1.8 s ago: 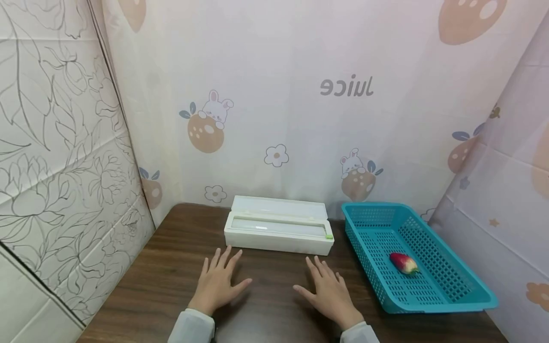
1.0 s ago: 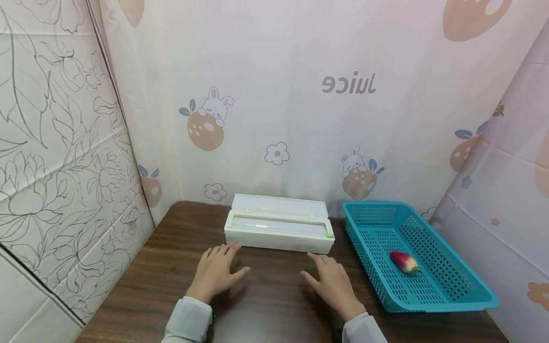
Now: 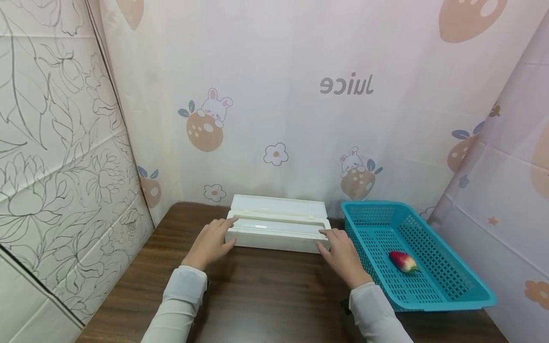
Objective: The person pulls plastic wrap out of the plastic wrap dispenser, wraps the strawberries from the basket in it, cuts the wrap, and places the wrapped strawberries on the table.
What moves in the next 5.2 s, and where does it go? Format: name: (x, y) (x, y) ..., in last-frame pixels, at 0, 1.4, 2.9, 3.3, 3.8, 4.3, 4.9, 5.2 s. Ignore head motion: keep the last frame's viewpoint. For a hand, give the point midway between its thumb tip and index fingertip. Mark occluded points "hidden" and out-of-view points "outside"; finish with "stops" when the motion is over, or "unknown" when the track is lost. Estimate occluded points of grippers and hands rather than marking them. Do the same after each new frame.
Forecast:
left hand: (243, 229) (248, 229) (247, 225) (248, 227) (249, 225) (250, 221) (248, 218) (247, 216)
right hand: (328, 237) (324, 234) (326, 232) (325, 235) (323, 234) (325, 229) (326, 229) (328, 225)

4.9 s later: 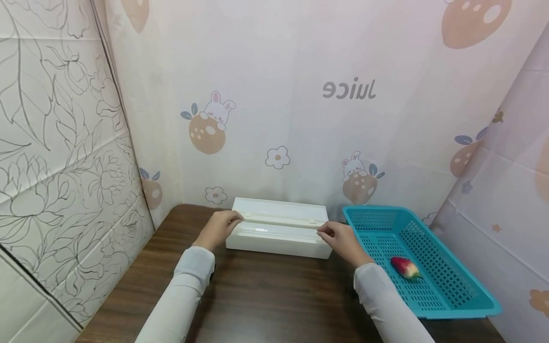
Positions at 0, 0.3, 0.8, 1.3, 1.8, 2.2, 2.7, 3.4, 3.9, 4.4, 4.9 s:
clear plastic wrap: (280, 228) (280, 226) (280, 225) (281, 225) (281, 223) (281, 222) (282, 220) (282, 218) stops
left hand: (250, 221) (249, 219) (248, 217) (247, 214) (247, 211) (247, 209) (247, 206) (246, 203) (246, 199) (246, 197) (245, 194)
right hand: (327, 233) (329, 229) (332, 225) (334, 222) (335, 220) (336, 218) (338, 216) (341, 213) (343, 210) (345, 207) (346, 205)

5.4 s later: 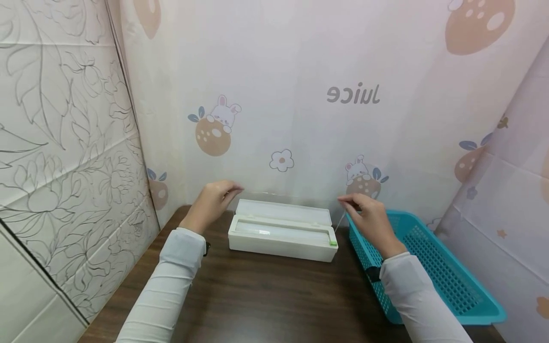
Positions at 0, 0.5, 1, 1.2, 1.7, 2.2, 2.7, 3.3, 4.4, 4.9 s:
clear plastic wrap: (287, 215) (287, 213) (288, 211) (288, 210) (288, 208) (289, 206) (289, 203) (290, 201) (290, 197) (291, 194)
left hand: (249, 191) (249, 185) (250, 182) (250, 180) (250, 177) (249, 173) (250, 169) (250, 165) (250, 158) (250, 152)
right hand: (350, 202) (351, 197) (352, 194) (353, 193) (353, 191) (355, 187) (357, 183) (358, 179) (361, 171) (364, 166)

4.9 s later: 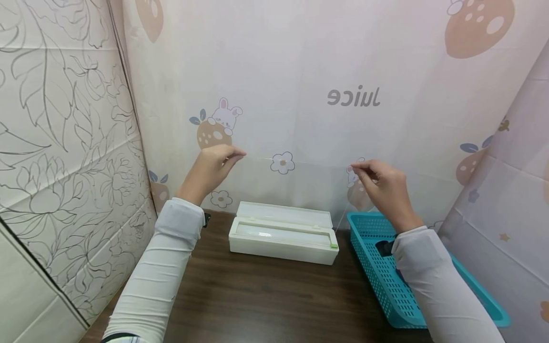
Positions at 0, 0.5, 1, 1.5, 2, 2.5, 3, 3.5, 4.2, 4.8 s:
clear plastic wrap: (292, 196) (291, 195) (291, 193) (290, 194) (291, 196) (291, 198) (292, 200) (291, 204) (291, 212) (290, 220)
left hand: (250, 154) (250, 152) (248, 150) (248, 152) (247, 156) (245, 160) (244, 165) (241, 174) (238, 187) (234, 200)
right hand: (364, 168) (365, 166) (366, 164) (366, 165) (368, 167) (368, 172) (371, 178) (372, 183) (376, 197) (377, 214)

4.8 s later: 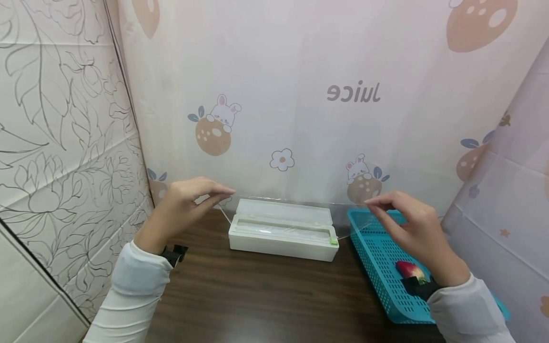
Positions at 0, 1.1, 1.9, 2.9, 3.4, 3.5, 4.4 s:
clear plastic wrap: (292, 217) (289, 237) (287, 268) (281, 289) (279, 295) stops
left hand: (235, 198) (236, 226) (244, 280) (243, 314) (240, 329) (240, 330) (237, 333)
right hand: (378, 210) (370, 233) (359, 276) (340, 326) (338, 342) outside (334, 336)

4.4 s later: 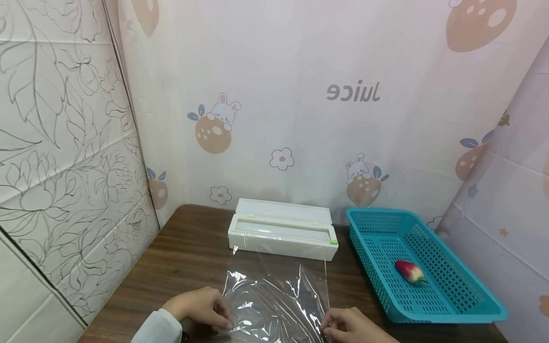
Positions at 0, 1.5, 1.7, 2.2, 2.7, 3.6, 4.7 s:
left hand: (236, 331) (239, 297) (241, 293) (245, 296) (247, 295) (247, 294) (255, 300)
right hand: (333, 334) (336, 334) (337, 331) (344, 315) (359, 289) (379, 258) (396, 252)

